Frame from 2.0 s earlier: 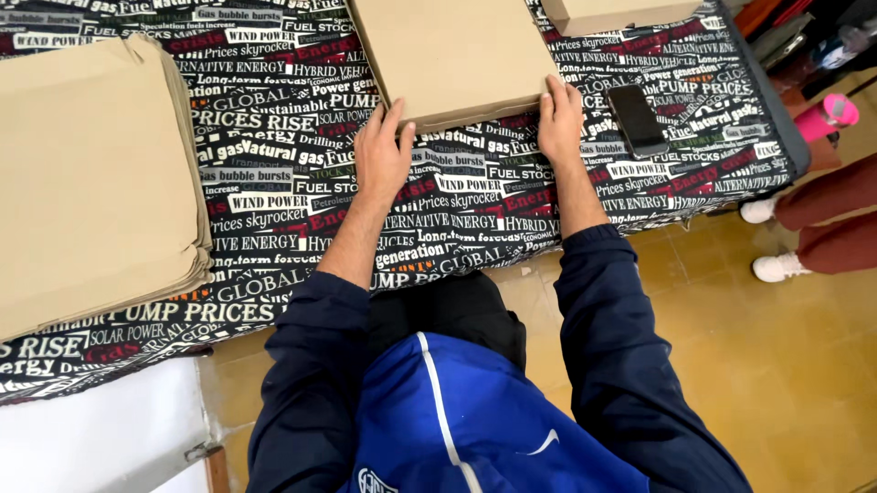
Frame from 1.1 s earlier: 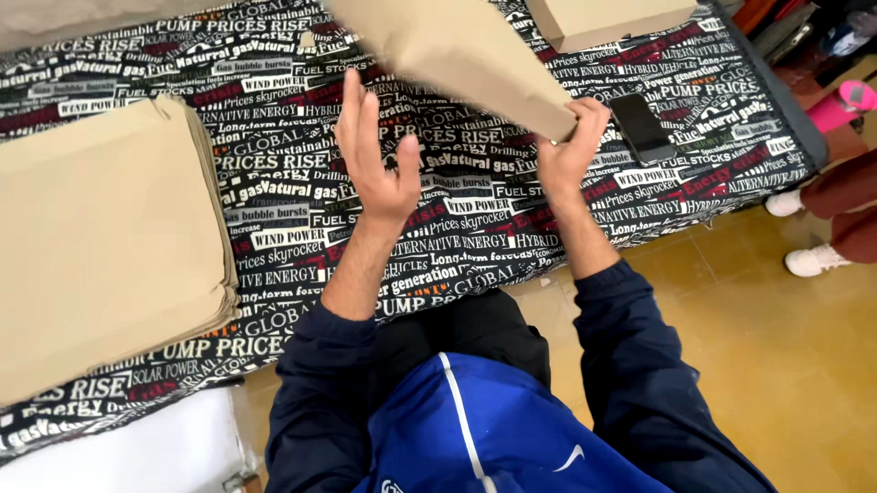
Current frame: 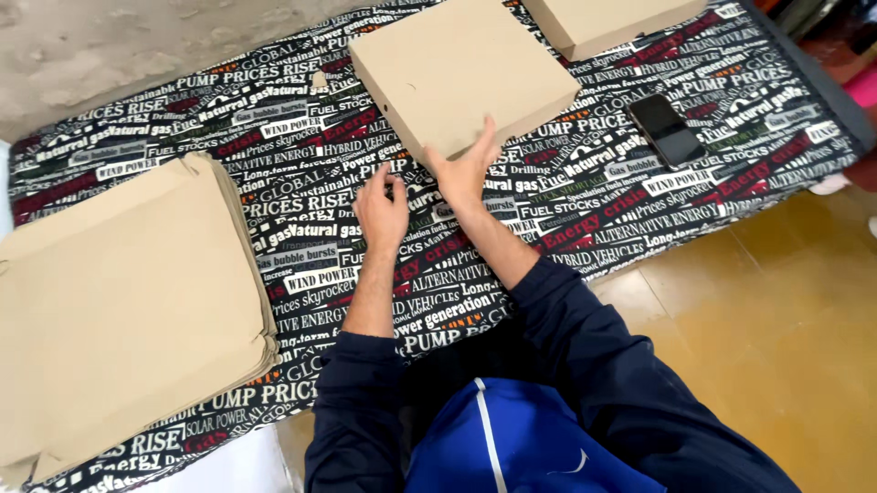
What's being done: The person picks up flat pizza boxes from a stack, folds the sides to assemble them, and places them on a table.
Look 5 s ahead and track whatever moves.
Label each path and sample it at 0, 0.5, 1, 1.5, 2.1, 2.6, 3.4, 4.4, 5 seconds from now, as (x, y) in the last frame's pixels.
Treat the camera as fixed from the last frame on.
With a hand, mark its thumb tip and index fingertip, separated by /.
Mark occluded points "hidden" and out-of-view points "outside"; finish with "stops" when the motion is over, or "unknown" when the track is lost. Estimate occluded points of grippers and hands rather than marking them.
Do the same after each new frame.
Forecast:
brown cardboard pizza box: (463, 75) (486, 33) (480, 34) (487, 53) stops
brown cardboard pizza box: (126, 312) (126, 312) (126, 312) (126, 312) (126, 312) (128, 390) (115, 359) (409, 273) (438, 313)
left hand: (400, 180)/(391, 164) (400, 182)/(395, 172) (398, 180)/(397, 172) (401, 184)/(398, 177) (282, 347)/(258, 336) (259, 361)/(233, 350) (227, 314)/(220, 313) (412, 347)/(405, 339) (464, 414)/(460, 399)
right hand: (426, 144)/(488, 113) (433, 118)/(453, 88) (430, 99)/(444, 77) (446, 167)/(448, 145) (503, 248)/(494, 219) (502, 250)/(498, 224) (506, 244)/(503, 221) (559, 282)/(552, 279) (477, 386)/(471, 389)

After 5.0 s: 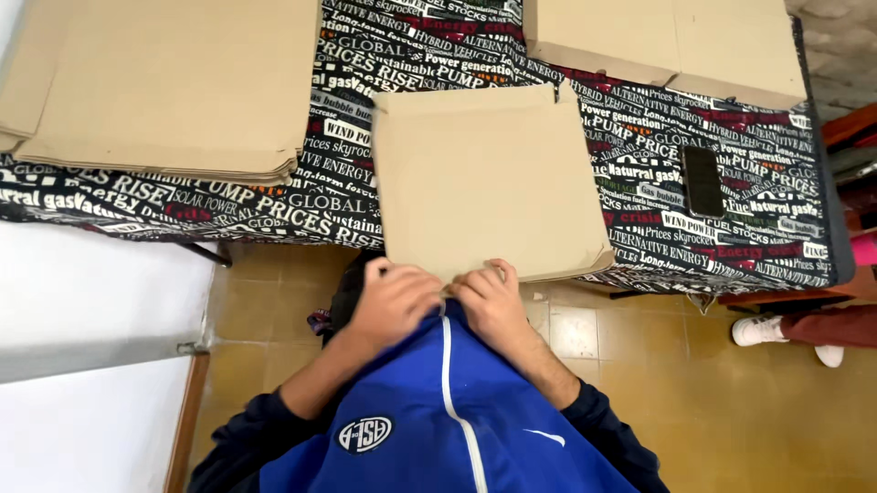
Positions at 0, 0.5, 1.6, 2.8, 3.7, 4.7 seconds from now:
brown cardboard pizza box: (486, 182) (463, 166) (510, 148) (525, 160) (522, 160) (514, 170)
left hand: (441, 299)/(443, 287) (390, 229)/(395, 224) (416, 240)/(418, 230) (449, 221)/(452, 215) (424, 226)/(427, 223) (396, 215)/(403, 200)
right hand: (457, 290)/(450, 290) (550, 252)/(542, 253) (492, 237)/(499, 215) (466, 251)/(467, 238) (466, 231)/(473, 232) (444, 242)/(441, 236)

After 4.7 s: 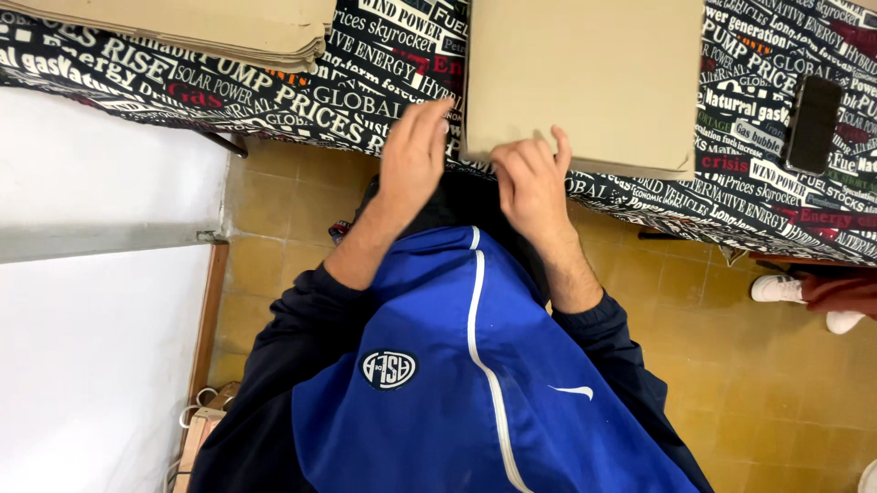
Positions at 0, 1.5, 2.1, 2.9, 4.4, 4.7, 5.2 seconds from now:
brown cardboard pizza box: (582, 75) (586, 63) (598, 69) (513, 77) (601, 89) (608, 91) (620, 95)
left hand: (441, 121)/(452, 103) (452, 126)/(454, 124) (486, 131)/(490, 129) (404, 110)/(415, 107) (482, 148)/(485, 147) (498, 151)/(504, 149) (534, 150)/(540, 138)
right hand: (494, 161)/(492, 154) (540, 156)/(552, 138) (548, 156)/(553, 136) (549, 192)/(545, 194) (560, 186)/(581, 159) stops

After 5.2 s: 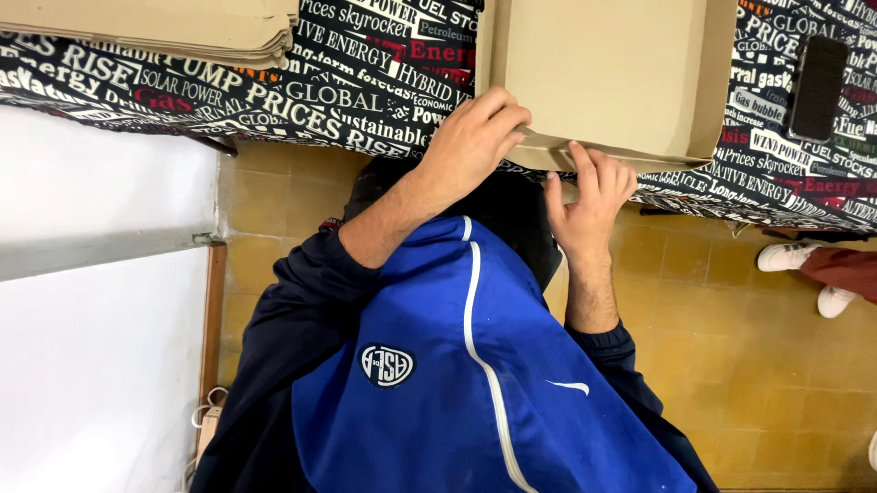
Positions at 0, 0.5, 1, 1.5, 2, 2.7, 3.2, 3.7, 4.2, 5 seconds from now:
brown cardboard pizza box: (606, 71) (602, 77) (608, 73) (613, 74) (620, 71) (586, 69) (585, 59) (589, 46) (696, 34) (619, 81)
left hand: (519, 135)/(524, 123) (465, 143)/(468, 137) (470, 143)/(473, 141) (513, 144)/(513, 138) (485, 131)/(487, 110) (446, 128)/(446, 108) (445, 133)/(444, 114) (485, 161)/(475, 118) (507, 189)/(492, 149) (489, 209)/(488, 176)
right hand: (554, 172)/(570, 145) (558, 160)/(565, 144) (566, 151)/(567, 147) (565, 151)/(566, 147) (542, 156)/(553, 137) (496, 159)/(492, 149) (488, 153)/(483, 141) (528, 143)/(518, 131) outside (746, 212)/(772, 209)

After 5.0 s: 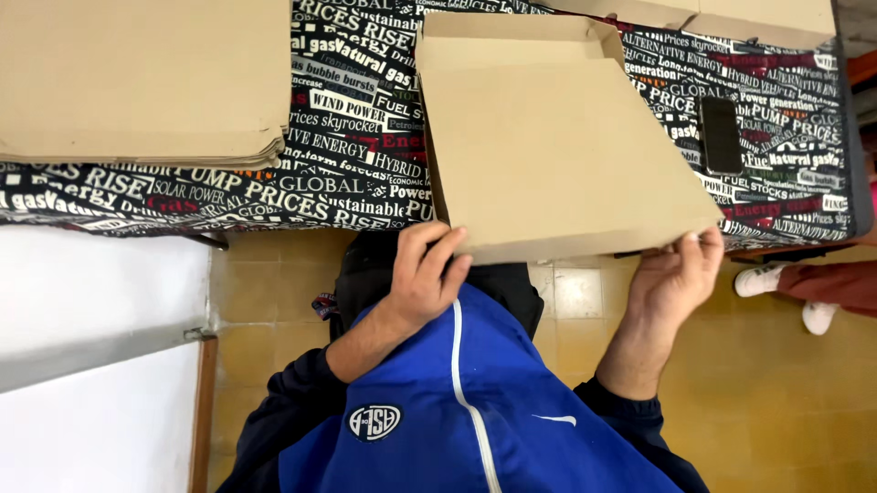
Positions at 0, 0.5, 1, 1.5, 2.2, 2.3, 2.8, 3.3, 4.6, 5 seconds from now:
brown cardboard pizza box: (555, 144) (540, 110) (538, 109) (536, 136) (708, 62) (704, 40) outside outside outside outside
left hand: (466, 257)/(461, 229) (453, 198)/(450, 176) (468, 210)/(458, 183) (482, 238)/(464, 199) (446, 188)/(433, 150) (443, 177)/(430, 146) (436, 173)/(435, 161) (437, 167)/(437, 160) stops
right hand: (688, 236)/(707, 230) (629, 209)/(646, 194) (581, 233)/(620, 192) (610, 223)/(635, 213) (737, 181)/(721, 178) (753, 163)/(726, 164) (806, 51)/(765, 68) (676, 39)/(672, 44) outside outside

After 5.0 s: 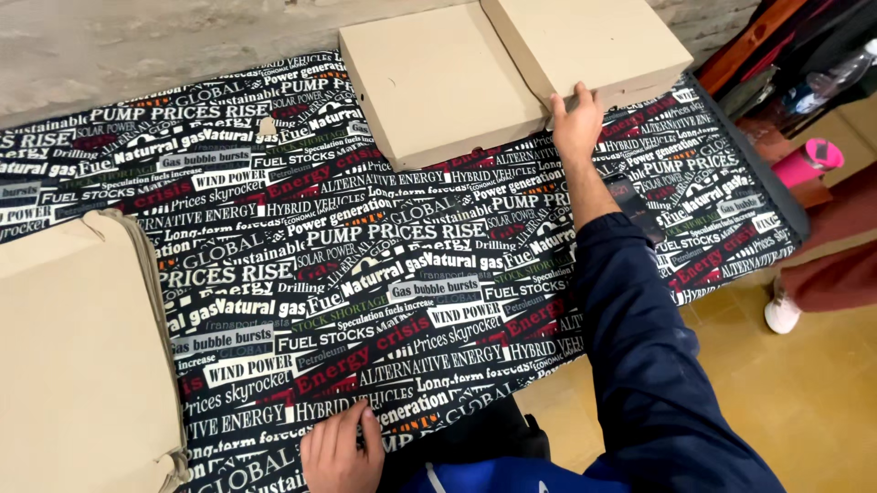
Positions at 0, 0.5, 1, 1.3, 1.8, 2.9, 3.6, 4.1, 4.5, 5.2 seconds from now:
brown cardboard pizza box: (586, 38) (597, 52) (591, 84) (591, 84) (591, 84) (591, 84) hidden hidden hidden hidden
brown cardboard pizza box: (79, 363) (79, 363) (79, 363) (79, 363) (10, 403) (309, 303) (430, 275) (407, 339) (405, 296) (432, 284)
left hand: (367, 408)/(364, 403) (368, 410)/(365, 404) (198, 453)/(154, 440) (176, 485)/(151, 451) outside/(131, 451) (399, 435)/(402, 426) (358, 449)/(359, 432) (310, 485)/(307, 451) (397, 442)/(388, 431) (323, 457)/(328, 450)
right hand: (555, 93)/(577, 83) (558, 92)/(583, 81) (469, 263)/(468, 226) (433, 373)/(431, 325) (381, 424)/(392, 378) (444, 395)/(443, 391) (501, 393)/(502, 385) outside (529, 385)/(520, 376) (441, 419)/(442, 386)

